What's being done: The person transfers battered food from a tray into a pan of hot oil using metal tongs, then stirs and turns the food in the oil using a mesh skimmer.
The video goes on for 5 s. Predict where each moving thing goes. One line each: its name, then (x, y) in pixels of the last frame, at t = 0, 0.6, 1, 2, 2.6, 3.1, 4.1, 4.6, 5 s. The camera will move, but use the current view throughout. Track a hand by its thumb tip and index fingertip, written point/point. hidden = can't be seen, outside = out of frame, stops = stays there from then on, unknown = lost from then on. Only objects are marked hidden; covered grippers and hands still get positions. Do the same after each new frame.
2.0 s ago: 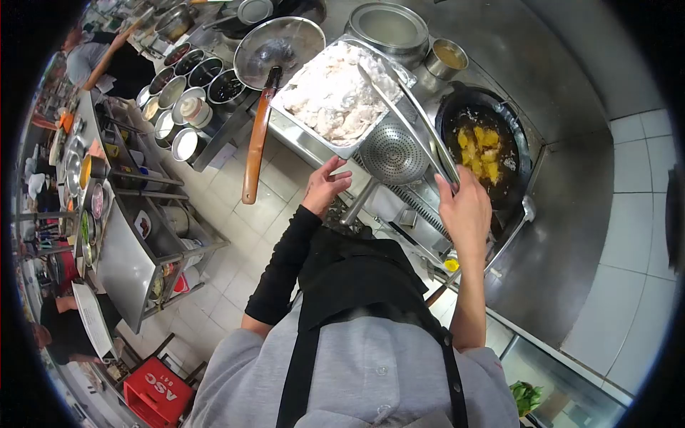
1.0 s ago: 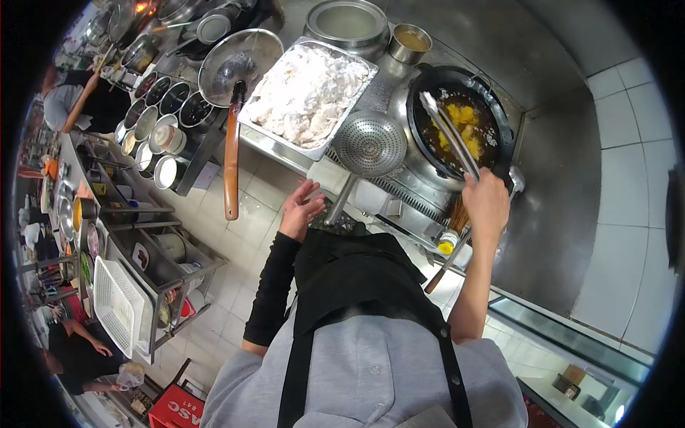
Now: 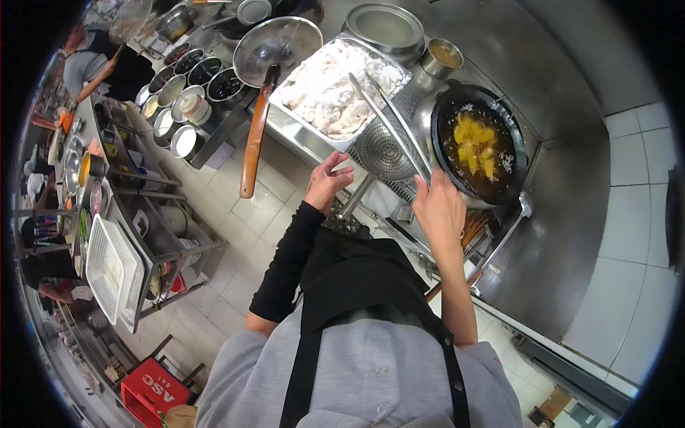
metal tongs: (396, 128) (477, 157) (522, 173) (391, 98) (432, 133) (516, 183) (492, 168) (410, 135) (425, 135)
battered food piece: hidden (456, 100) (512, 147) hidden hidden hidden hidden hidden hidden
battered food piece: hidden hidden hidden (362, 53) (409, 69) (497, 148) hidden hidden hidden
left hand: (349, 175)/(337, 153) (343, 192)/(341, 170) (359, 210)/(361, 190) (315, 186)/(319, 164) (320, 188)/(327, 170) (340, 209)/(344, 193) (353, 224)/(351, 209) (342, 222)/(340, 207) (340, 225)/(340, 209)
right hand: (422, 178)/(434, 182) (490, 215)/(494, 222) (519, 205)/(522, 211) (408, 145)/(419, 153) (442, 193)/(454, 197) (520, 226)/(524, 231) (511, 220)/(516, 219) (445, 187)/(458, 182) (450, 189)/(462, 184)

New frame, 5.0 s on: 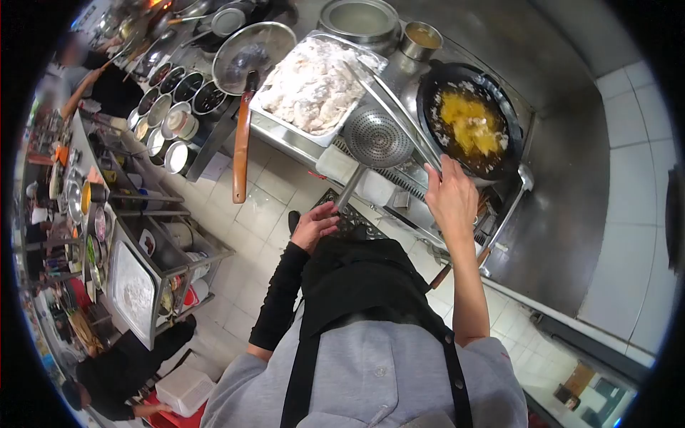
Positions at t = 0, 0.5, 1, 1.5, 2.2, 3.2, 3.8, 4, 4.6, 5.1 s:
metal tongs: (400, 116) (496, 188) (461, 191) (432, 219) (404, 177) (334, 96) (340, 89) (374, 95) (499, 121) (433, 138)
battered food piece: (356, 71) (479, 149) hidden hidden hidden hidden hidden hidden hidden hidden
battered food piece: hidden hidden hidden hidden hidden hidden hidden (318, 51) (482, 103) hidden
left hand: (332, 218)/(331, 203) (338, 222)/(338, 206) (342, 226)/(343, 210) (346, 225)/(347, 209) (339, 225)/(337, 208) (327, 225)/(326, 208) (317, 221)/(316, 205) (319, 202)/(315, 184) (329, 210)/(330, 192) (327, 193)/(321, 176)
right hand: (434, 168)/(446, 160) (508, 228)/(514, 234) (468, 248)/(476, 246) (430, 258)/(439, 260) (430, 234)/(446, 219) (373, 141)/(392, 127) (386, 132)/(398, 126) (419, 147)/(431, 137) (513, 145)/(517, 149) (456, 183)/(466, 181)

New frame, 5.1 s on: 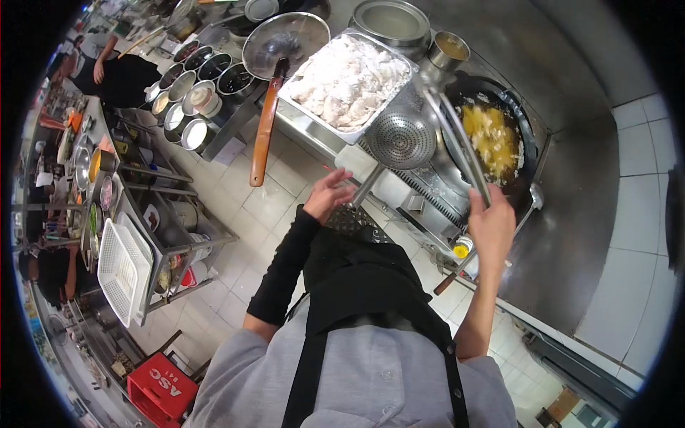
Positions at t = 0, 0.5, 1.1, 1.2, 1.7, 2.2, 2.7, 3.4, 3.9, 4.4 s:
metal tongs: (460, 146) (381, 134) (481, 166) (487, 173) (478, 160) (416, 127) (475, 135) (522, 163) (423, 147) (383, 76)
battered food piece: hidden (343, 90) (457, 114) (468, 132) hidden hidden hidden hidden hidden hidden
left hand: (348, 187)/(343, 170) (353, 159)/(347, 141) (345, 175)/(345, 156) (351, 186)/(354, 168) (573, 387)/(580, 370) (509, 298)/(531, 264) (387, 249)/(410, 220) (418, 258)/(443, 240) outside (275, 224)/(300, 234)
right hand: (478, 191)/(486, 190) (423, 190)/(436, 177) (490, 218)/(498, 222) (493, 216)/(500, 223) (485, 214)/(492, 216) (441, 183)/(452, 176) (487, 194)/(493, 194) (518, 213)/(522, 219) (441, 203)/(452, 201) (406, 126)/(419, 130)

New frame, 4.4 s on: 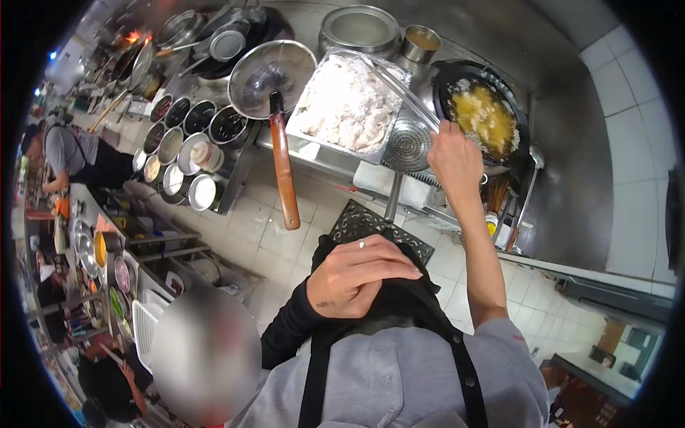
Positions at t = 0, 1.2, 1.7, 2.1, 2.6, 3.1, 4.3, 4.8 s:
metal tongs: (405, 94) (521, 190) (483, 210) (473, 198) (466, 188) (478, 196) stops
mesh skimmer with wooden handle: (276, 103) (276, 103) (276, 103) (275, 103) (273, 103) (263, 101) (562, 125) (542, 130)
left hand: (376, 268)/(414, 270) (373, 215)/(371, 190) (305, 215)/(293, 193) (293, 218)/(263, 209) (299, 217)/(286, 213) (283, 200)/(285, 198) (475, 282)/(482, 268) (472, 280)/(481, 265)
right hand: (437, 138)/(448, 139) (508, 239)/(513, 238) (477, 243)/(483, 243) (472, 225)/(477, 225) (462, 208)/(467, 206) (469, 230)/(469, 226) (550, 208)/(548, 205) (557, 201)/(554, 197)

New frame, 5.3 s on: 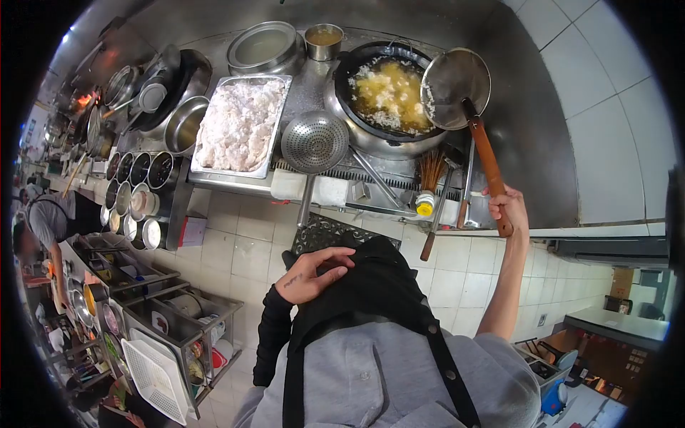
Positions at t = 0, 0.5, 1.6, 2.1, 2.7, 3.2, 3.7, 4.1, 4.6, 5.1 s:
mesh skimmer with wooden handle: (467, 107) (450, 72) (419, 102) (403, 97) (420, 49) (458, 88) (459, 109) (460, 114) (460, 65) (392, 78)
left hand: (344, 271)/(354, 251) (349, 267)/(359, 246) (342, 269)/(352, 249) (353, 271)/(363, 256) (352, 269)/(362, 254) (335, 262)/(344, 246) (343, 261)/(352, 246) (347, 255)/(357, 241) (340, 260)/(348, 246) (318, 262)/(322, 250)
right hand: (493, 200)/(488, 191) (471, 153)/(467, 147) (504, 184)/(499, 177) (439, 177)/(433, 164) (433, 121)/(426, 115) (463, 161)/(460, 150) (472, 191)/(469, 183) (473, 207)/(470, 193) (456, 149)/(454, 143) (425, 160)/(420, 153)

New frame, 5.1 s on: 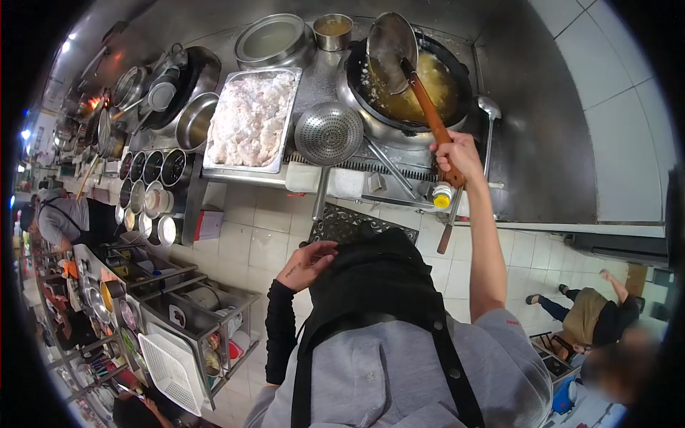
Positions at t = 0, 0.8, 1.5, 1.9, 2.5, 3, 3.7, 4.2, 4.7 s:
mesh skimmer with wooden handle: (405, 67) (416, 85) (389, 31) (457, 59) (451, 78) (448, 80) (463, 76) (461, 71) (458, 34)
left hand: (333, 257)/(337, 245) (349, 261)/(378, 222) (360, 253)/(382, 226) (344, 250)/(363, 221) (353, 251)/(373, 225) (355, 253)/(373, 228) (360, 260)/(379, 235) (354, 263)/(371, 237) (351, 261)/(369, 237)
right hand: (441, 152)/(436, 145) (424, 159)/(420, 152) (408, 109)/(402, 104) (473, 136)/(473, 118) (465, 158)/(460, 150) (467, 174)/(463, 161) (480, 150)/(476, 138) (476, 149)/(472, 136) (477, 115)/(473, 107)

